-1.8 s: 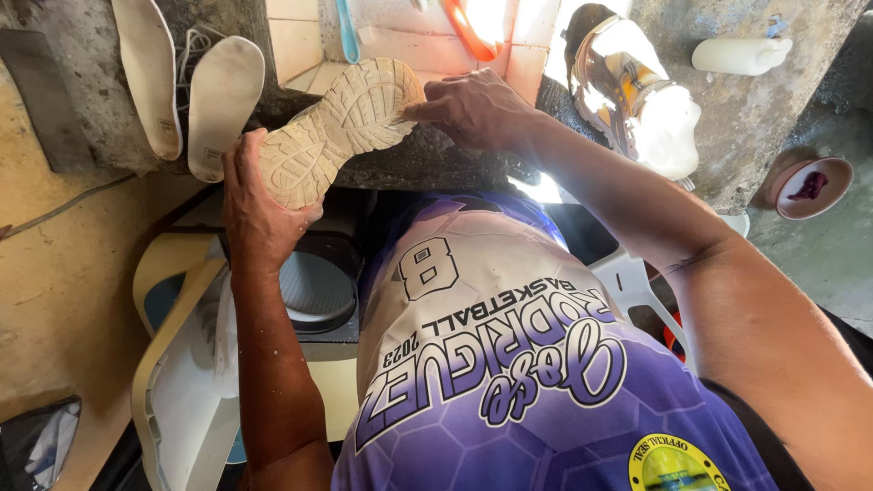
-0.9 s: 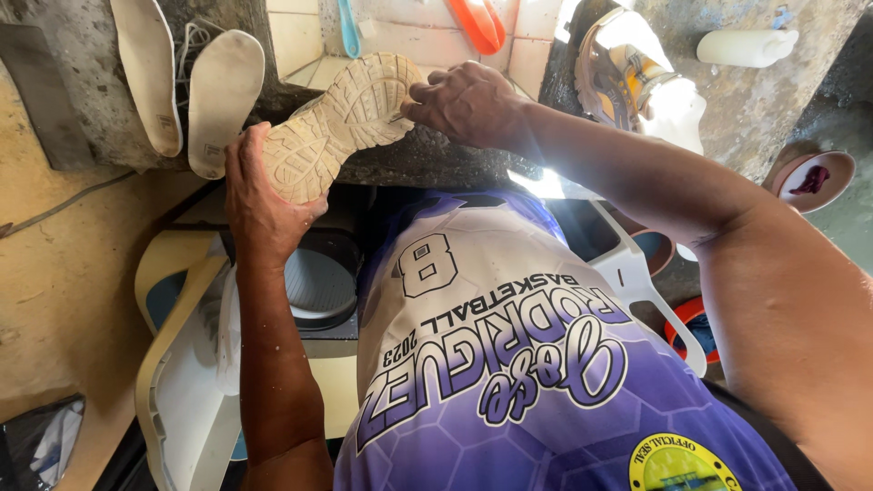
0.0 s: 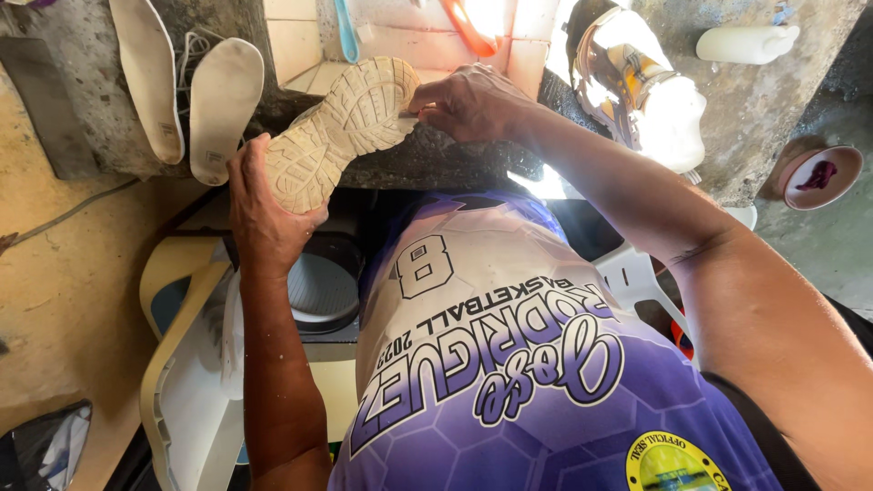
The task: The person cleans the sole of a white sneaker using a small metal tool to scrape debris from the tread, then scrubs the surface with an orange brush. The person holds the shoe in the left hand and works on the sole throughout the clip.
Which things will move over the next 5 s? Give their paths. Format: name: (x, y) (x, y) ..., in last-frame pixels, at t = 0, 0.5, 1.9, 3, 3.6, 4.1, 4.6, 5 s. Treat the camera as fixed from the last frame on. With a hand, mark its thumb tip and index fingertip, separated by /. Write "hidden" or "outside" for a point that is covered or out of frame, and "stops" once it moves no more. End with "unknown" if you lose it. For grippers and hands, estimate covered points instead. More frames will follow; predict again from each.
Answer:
small metal scraping tool: (411, 115) (407, 113) (413, 135) (406, 141) (389, 140) (398, 126) (391, 131) (385, 128)
right hand: (422, 122)/(409, 113) (415, 120)/(411, 119) (418, 145)/(413, 136) (414, 148)/(412, 146) (398, 148)/(407, 148) (404, 134)/(409, 133) (396, 135)/(401, 135) (394, 134)/(401, 136)

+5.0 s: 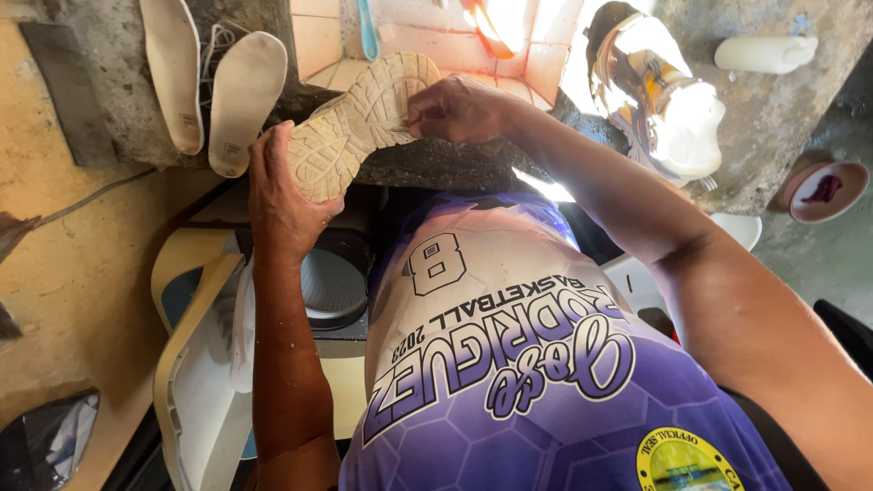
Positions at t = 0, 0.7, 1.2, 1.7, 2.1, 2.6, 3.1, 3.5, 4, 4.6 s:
small metal scraping tool: (404, 128) (397, 121) (405, 137) (394, 140) (407, 101) (410, 93) (399, 92) (389, 98) (395, 99) (376, 98)
right hand: (413, 134)/(420, 136) (399, 120)/(406, 127) (412, 147)/(417, 140) (408, 148)/(417, 148) (418, 102)/(414, 99) (421, 98)/(417, 98) (417, 89)/(411, 93) (404, 99)/(411, 100) (408, 101)/(409, 99) (391, 100)/(397, 100)

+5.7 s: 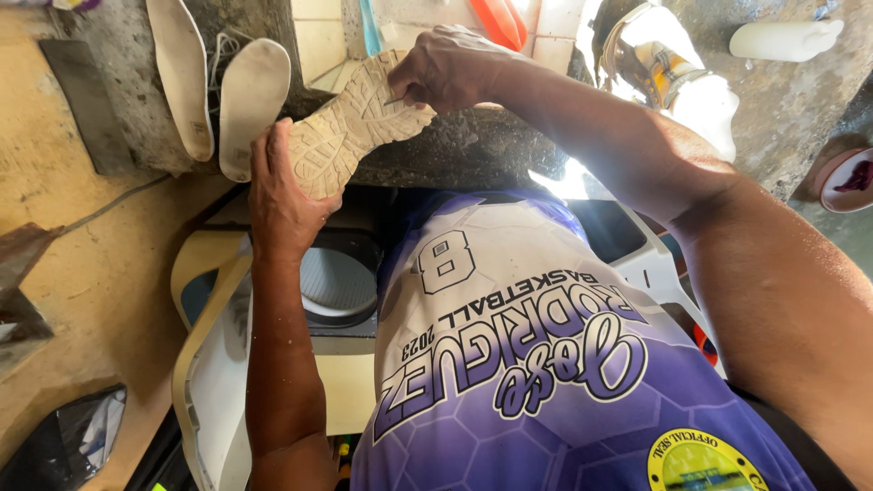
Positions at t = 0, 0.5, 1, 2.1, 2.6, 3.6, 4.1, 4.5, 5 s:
small metal scraping tool: (396, 100) (387, 100) (396, 111) (404, 112) (397, 79) (395, 73) (390, 75) (385, 76) (376, 82)
right hand: (409, 98)/(413, 102) (401, 101)/(408, 106) (406, 114)/(409, 116) (402, 113)/(408, 111) (403, 89)/(402, 91) (401, 82)/(409, 86) (397, 80)/(398, 75) (395, 83)/(405, 78) (390, 87)/(392, 83)

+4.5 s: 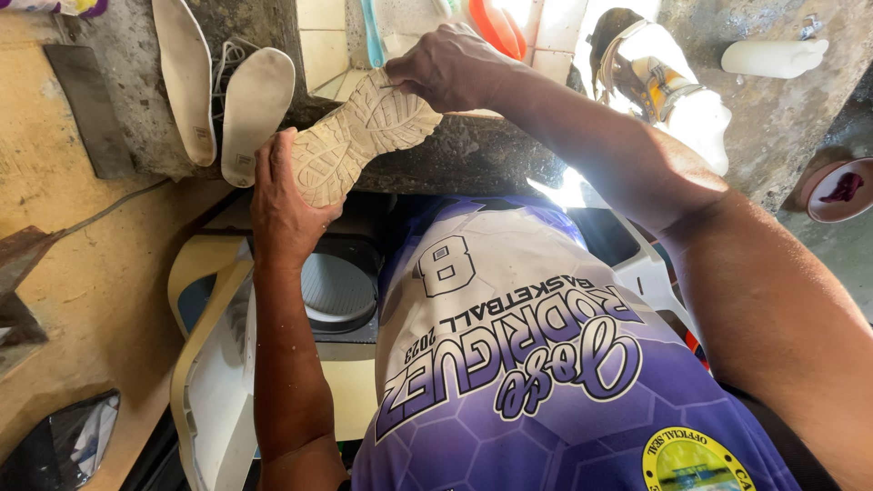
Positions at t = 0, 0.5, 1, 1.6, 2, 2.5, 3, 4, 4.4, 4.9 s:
small metal scraping tool: (391, 85) (382, 90) (381, 91) (378, 91) (379, 93) (375, 96) (373, 93) (371, 79) stops
right hand: (401, 92)/(411, 87) (396, 95)/(398, 92) (393, 98)/(402, 88) (386, 94)/(384, 92) (388, 94)/(394, 92) (384, 93)/(381, 98) (382, 101)/(382, 98) (385, 83)/(396, 76) (381, 86)/(390, 73) (378, 88)/(369, 75)

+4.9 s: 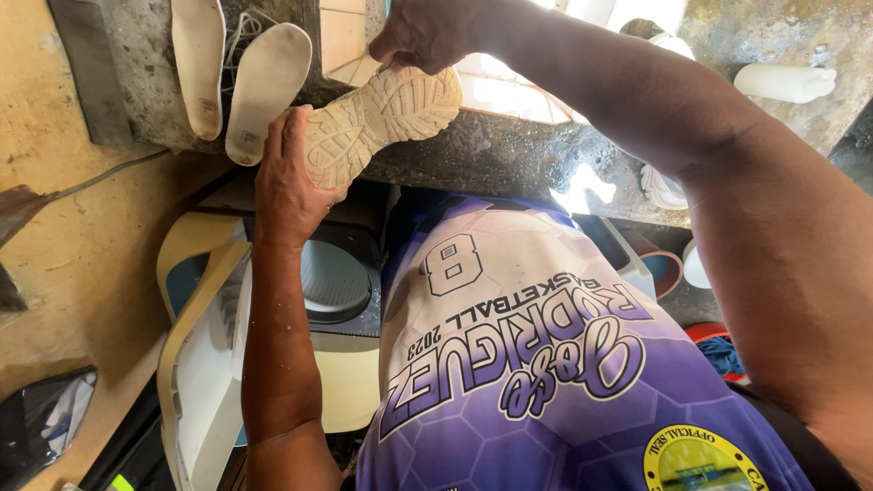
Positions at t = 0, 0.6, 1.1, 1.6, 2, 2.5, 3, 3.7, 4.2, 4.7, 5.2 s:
white sneaker with beige treaded sole: (375, 119) (383, 124) (372, 178) (379, 183) (387, 182) (387, 179) stops
small metal scraping tool: (386, 67) (418, 91) (445, 112) (410, 134) (414, 134) (412, 131) (413, 125) (405, 133) (416, 130) stops
left hand: (346, 182)/(306, 101) (347, 186)/(307, 106) (347, 257)/(303, 178) (366, 251)/(337, 161) (371, 246)/(357, 164) (370, 243)/(357, 163) (360, 244)/(344, 156) (369, 238)/(356, 152) (365, 246)/(348, 154) (369, 239)/(357, 149) (362, 245)/(340, 152)
right hand: (396, 75)/(388, 61) (396, 45)/(403, 38) (461, 124)/(459, 117) (417, 142)/(411, 133) (418, 139)/(419, 135) (419, 139)/(415, 133) (421, 130)/(422, 129) (412, 137)/(413, 139) (420, 133)/(419, 131) (414, 127)/(419, 129) (418, 130)/(413, 127)

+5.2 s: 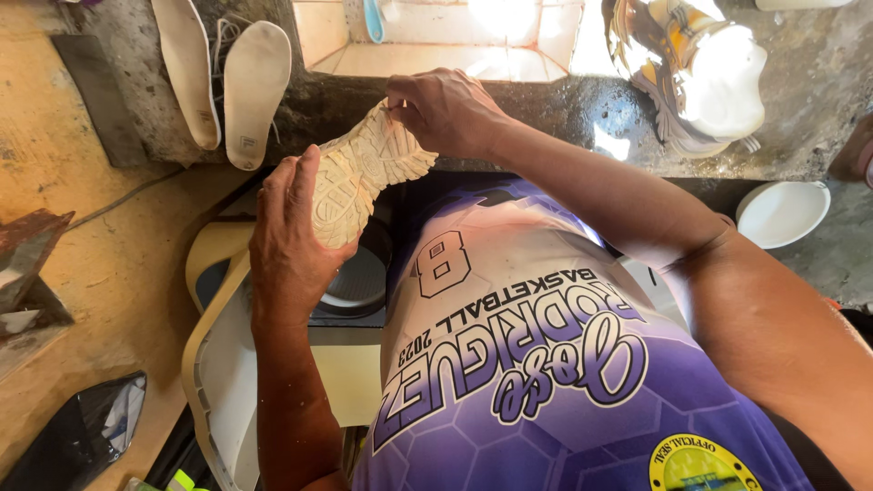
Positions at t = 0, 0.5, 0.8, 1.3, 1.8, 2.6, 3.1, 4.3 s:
white sneaker with beige treaded sole: (362, 164) (358, 164) (361, 166) (346, 161) (341, 160) (341, 157) (346, 158) (349, 155)
small metal scraping tool: (393, 106) (392, 109) (381, 110) (401, 102) (390, 126) (394, 122) (417, 122) (398, 129)
left hand: (356, 238)/(311, 145) (357, 236)/(309, 145) (364, 233)/(323, 144) (331, 231)/(264, 143) (327, 227)/(263, 144) (326, 229)/(261, 141) (331, 232)/(268, 144) (330, 229)/(275, 135)
right hand: (398, 110)/(394, 107) (396, 115)/(401, 114) (388, 116)/(398, 118) (411, 109)/(411, 105) (400, 128)/(402, 122) (404, 130)/(403, 118) (420, 127)/(420, 121) (405, 139)/(409, 129)

